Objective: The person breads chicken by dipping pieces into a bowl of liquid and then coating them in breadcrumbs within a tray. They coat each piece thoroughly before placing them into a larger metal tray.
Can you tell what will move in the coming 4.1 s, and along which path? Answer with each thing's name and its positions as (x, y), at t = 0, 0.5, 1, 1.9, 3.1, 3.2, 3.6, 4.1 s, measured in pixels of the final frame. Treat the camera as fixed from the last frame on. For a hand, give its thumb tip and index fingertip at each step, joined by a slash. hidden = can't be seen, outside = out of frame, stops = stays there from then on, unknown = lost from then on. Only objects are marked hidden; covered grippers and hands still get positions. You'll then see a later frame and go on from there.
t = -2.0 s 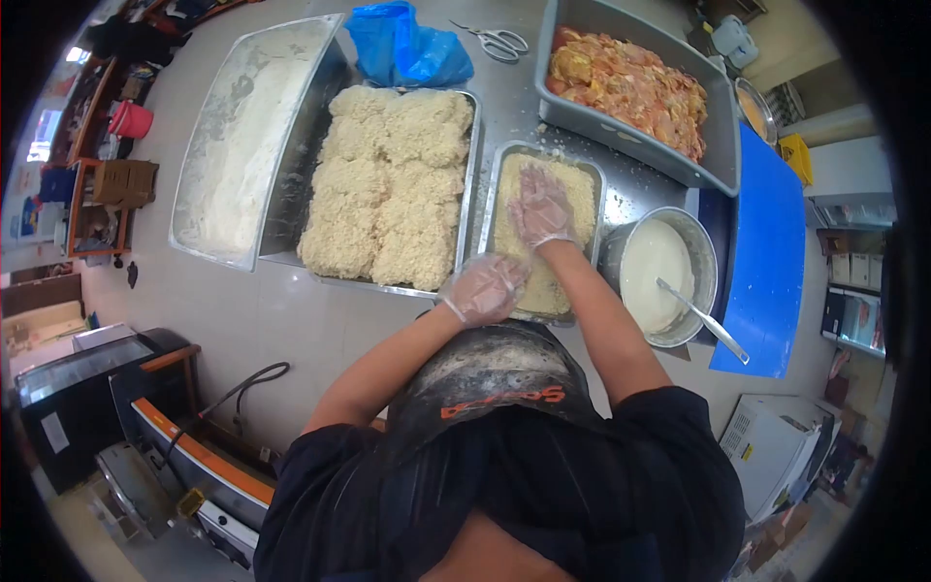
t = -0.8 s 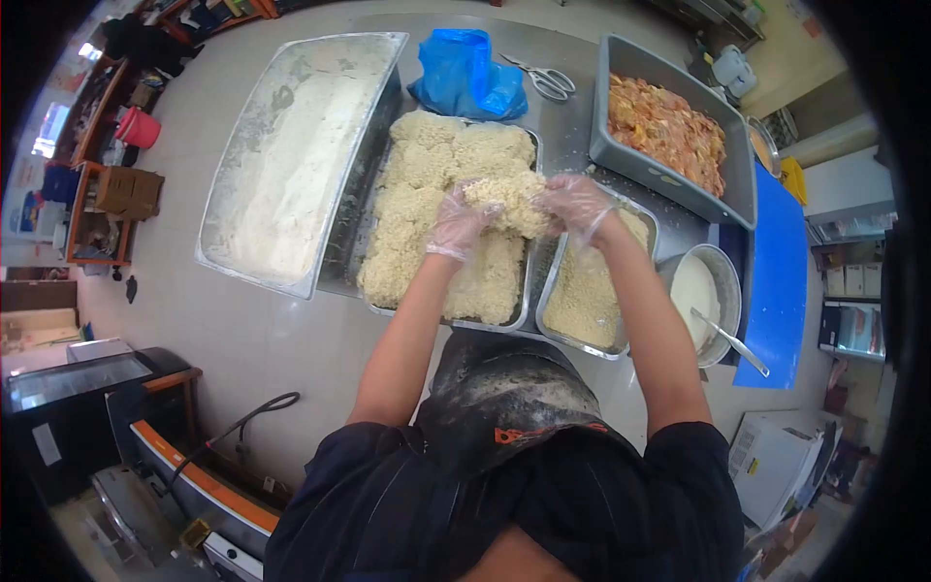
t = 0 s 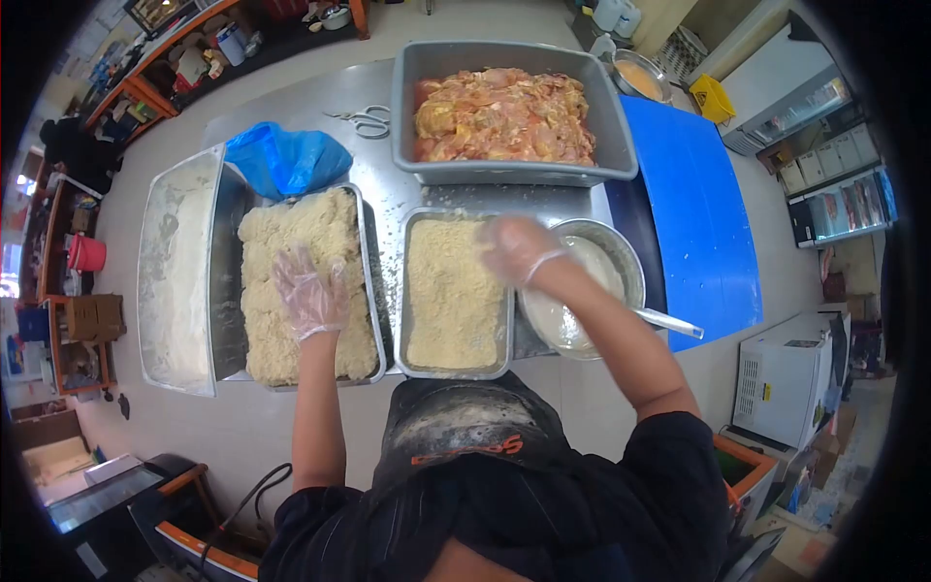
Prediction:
chicken piece: hidden hidden (563, 138) (581, 118) (583, 247) (560, 287) (558, 257) (545, 295)
left hand: (336, 270)/(302, 246) (308, 340)/(266, 328) (299, 373)/(259, 368) (294, 353)/(261, 343) (253, 332)/(231, 317) (256, 330)/(233, 311) (257, 329)/(235, 308) (431, 376)/(429, 373)
right hand: (489, 252)/(490, 248) (569, 137)/(565, 126) (562, 142)/(562, 135) (581, 90)/(575, 92) (606, 236)/(597, 225) (579, 274)/(575, 267) (556, 260)/(568, 253) (574, 295)/(574, 282)

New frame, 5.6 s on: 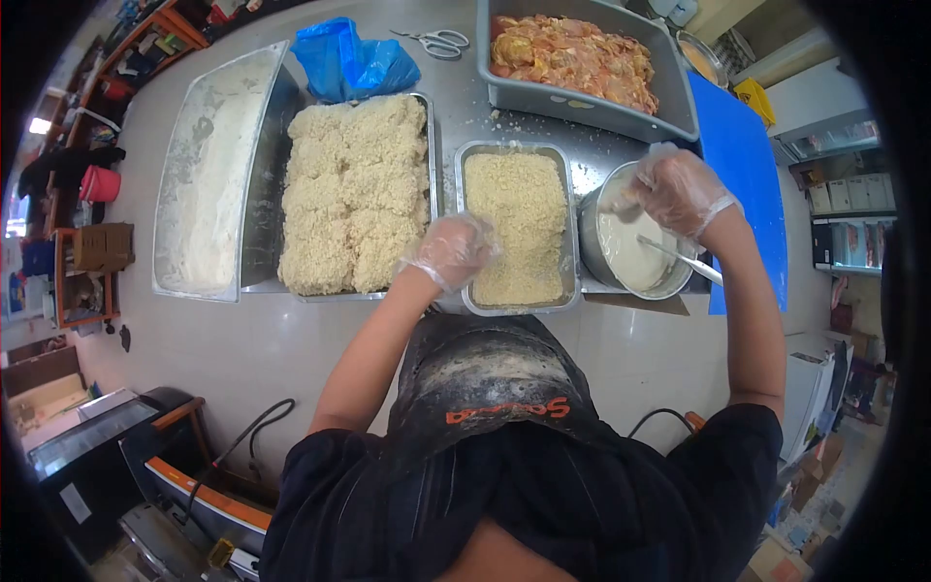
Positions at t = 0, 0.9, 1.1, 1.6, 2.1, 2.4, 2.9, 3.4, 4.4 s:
chicken piece: (626, 199) (514, 195) (514, 195) (516, 202) (518, 207) (521, 189) (521, 191) (519, 188) (513, 180)
left hand: (493, 247)/(485, 231) (517, 270)/(498, 251) (519, 275)/(506, 257) (485, 280)/(493, 260) (498, 282)/(503, 259) (498, 247)/(495, 220) (527, 260)/(519, 245) (492, 274)/(500, 249) (501, 221)/(488, 194)
right hand: (626, 198)/(647, 195) (531, 255)/(537, 263) (522, 255)/(524, 262) (482, 193)/(486, 162) (533, 229)/(512, 203) (534, 204)/(527, 178) (517, 236)/(527, 231) (485, 192)/(490, 157) (530, 185)/(534, 160)

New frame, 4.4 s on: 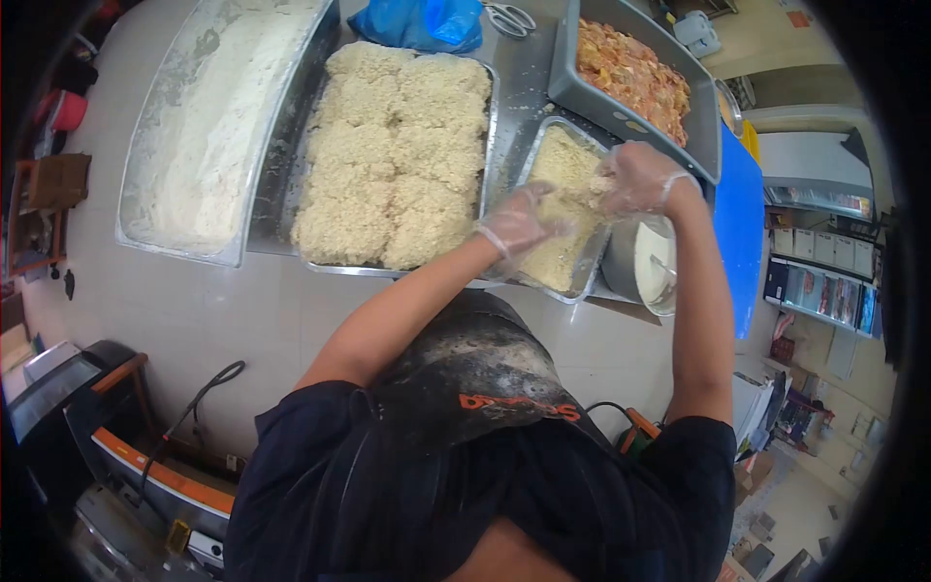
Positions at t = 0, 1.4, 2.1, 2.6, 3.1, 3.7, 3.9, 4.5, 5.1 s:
chicken piece: (589, 189) (416, 186) stops
chicken piece: hidden hidden (592, 35) (667, 52) (641, 155) (668, 220) (674, 247) (682, 264) (640, 236)
left hand: (567, 225)/(549, 191) (526, 174)/(500, 122) (452, 290)/(416, 272) (668, 86)/(636, 38) (674, 157)/(668, 147) (677, 220)/(674, 207) (678, 236)/(679, 216) (664, 256)/(662, 230) (480, 248)/(468, 214)
right hand: (610, 201)/(615, 178) (699, 136)/(697, 134) (629, 38)/(611, 28) (728, 66)/(705, 34) (676, 173)/(669, 164) (711, 235)/(690, 219) (716, 264)/(701, 247) (722, 290)/(717, 274) (667, 231)/(668, 229)

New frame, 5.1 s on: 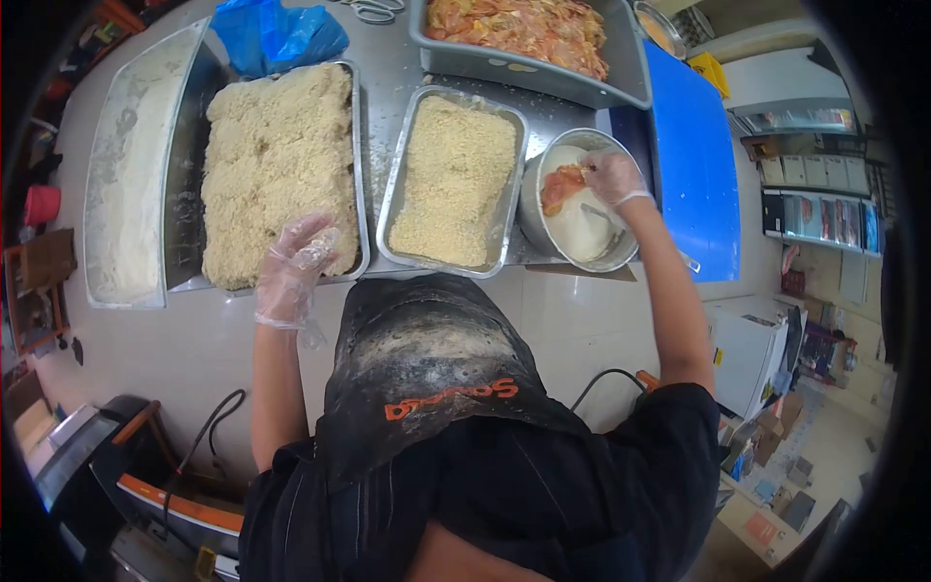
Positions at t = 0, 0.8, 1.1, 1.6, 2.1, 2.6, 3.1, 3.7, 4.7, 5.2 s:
chicken piece: (564, 186) (568, 178) (596, 176) (600, 183) (590, 195) (527, 146) (454, 178) (454, 178) (447, 180) (453, 174)
small metal tray of breadcrumbs: (454, 180) (454, 180) (453, 182) (451, 198) (451, 199) (455, 186) stops
left hand: (323, 246)/(319, 215) (377, 257)/(375, 232) (413, 269)/(414, 261) (432, 289)/(433, 286) (418, 267)/(411, 260) (406, 194)/(396, 184) (431, 244)/(424, 233) (455, 257)/(436, 236) (426, 260)/(429, 240) (431, 232)/(416, 217)
right hand: (587, 172)/(591, 170) (579, 190)/(576, 184) (629, 166)/(628, 160) (633, 174)/(628, 166) (614, 184)/(617, 181) (583, 159)/(557, 141) (470, 232)/(479, 229) (459, 234)/(461, 244) (456, 201)/(445, 180) (465, 222)/(472, 201)

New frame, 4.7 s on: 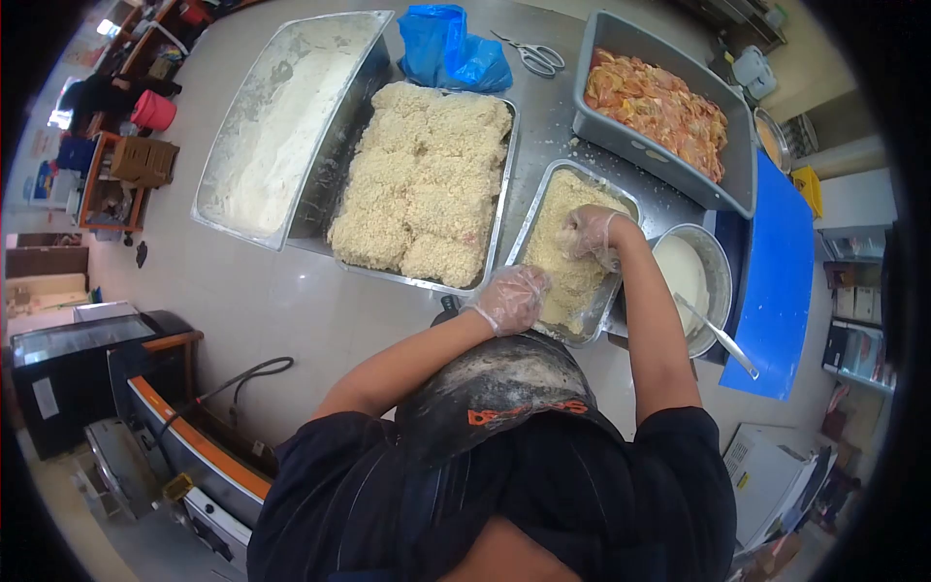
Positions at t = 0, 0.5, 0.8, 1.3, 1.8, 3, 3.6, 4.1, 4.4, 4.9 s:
chicken piece: (572, 237) (580, 234) (580, 234) (586, 230) (591, 227) (442, 251) stops
chicken piece: hidden hidden hidden hidden hidden hidden hidden hidden (691, 97) (677, 73)
left hand: (538, 301)/(545, 284) (551, 277)/(541, 261) (558, 306)/(548, 296) (544, 296)/(553, 274) (544, 281)/(555, 262) (426, 247)/(420, 215) (461, 245)/(444, 205) (486, 231)/(460, 190) (450, 277)/(408, 250) (432, 294)/(391, 269)
right hand: (577, 258)/(571, 237) (583, 279)/(592, 262) (560, 288)/(572, 288) (546, 216)/(559, 186) (593, 242)/(590, 216) (460, 260)/(473, 252) (512, 253)/(512, 258) (718, 148)/(720, 147) (687, 92)/(687, 84) (682, 64)/(684, 72)

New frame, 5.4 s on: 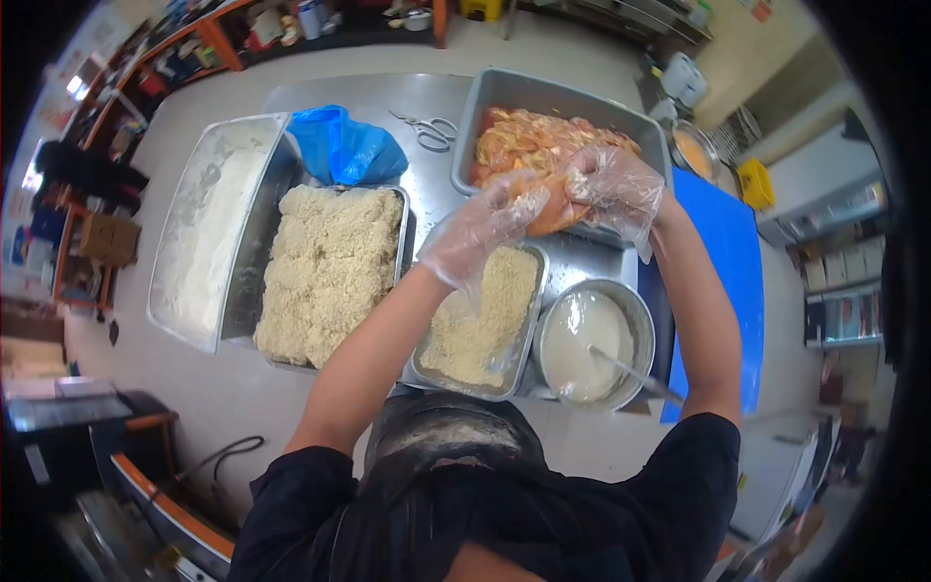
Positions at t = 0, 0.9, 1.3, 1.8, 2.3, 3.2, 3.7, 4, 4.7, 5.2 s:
chicken piece: (547, 202) (573, 333) (572, 341) (599, 330) (586, 310) (579, 338) (570, 350) (558, 366) (463, 309) (463, 309)
left hand: (528, 224)/(534, 199) (571, 313)/(578, 305) (574, 322)/(577, 315) (429, 308)/(424, 278) (290, 349)/(282, 325) (440, 388)/(436, 382) (450, 406)/(450, 400) (455, 412)/(452, 399) (443, 325)/(438, 315) (480, 360)/(472, 347)
right hand: (568, 193)/(569, 191) (606, 332)/(614, 321) (596, 329)/(589, 330) (600, 336)/(607, 333) (601, 289)/(612, 293) (614, 331)/(622, 326) (610, 341)/(619, 335) (591, 356)/(596, 349) (495, 319)/(499, 313) (487, 340)/(485, 341)

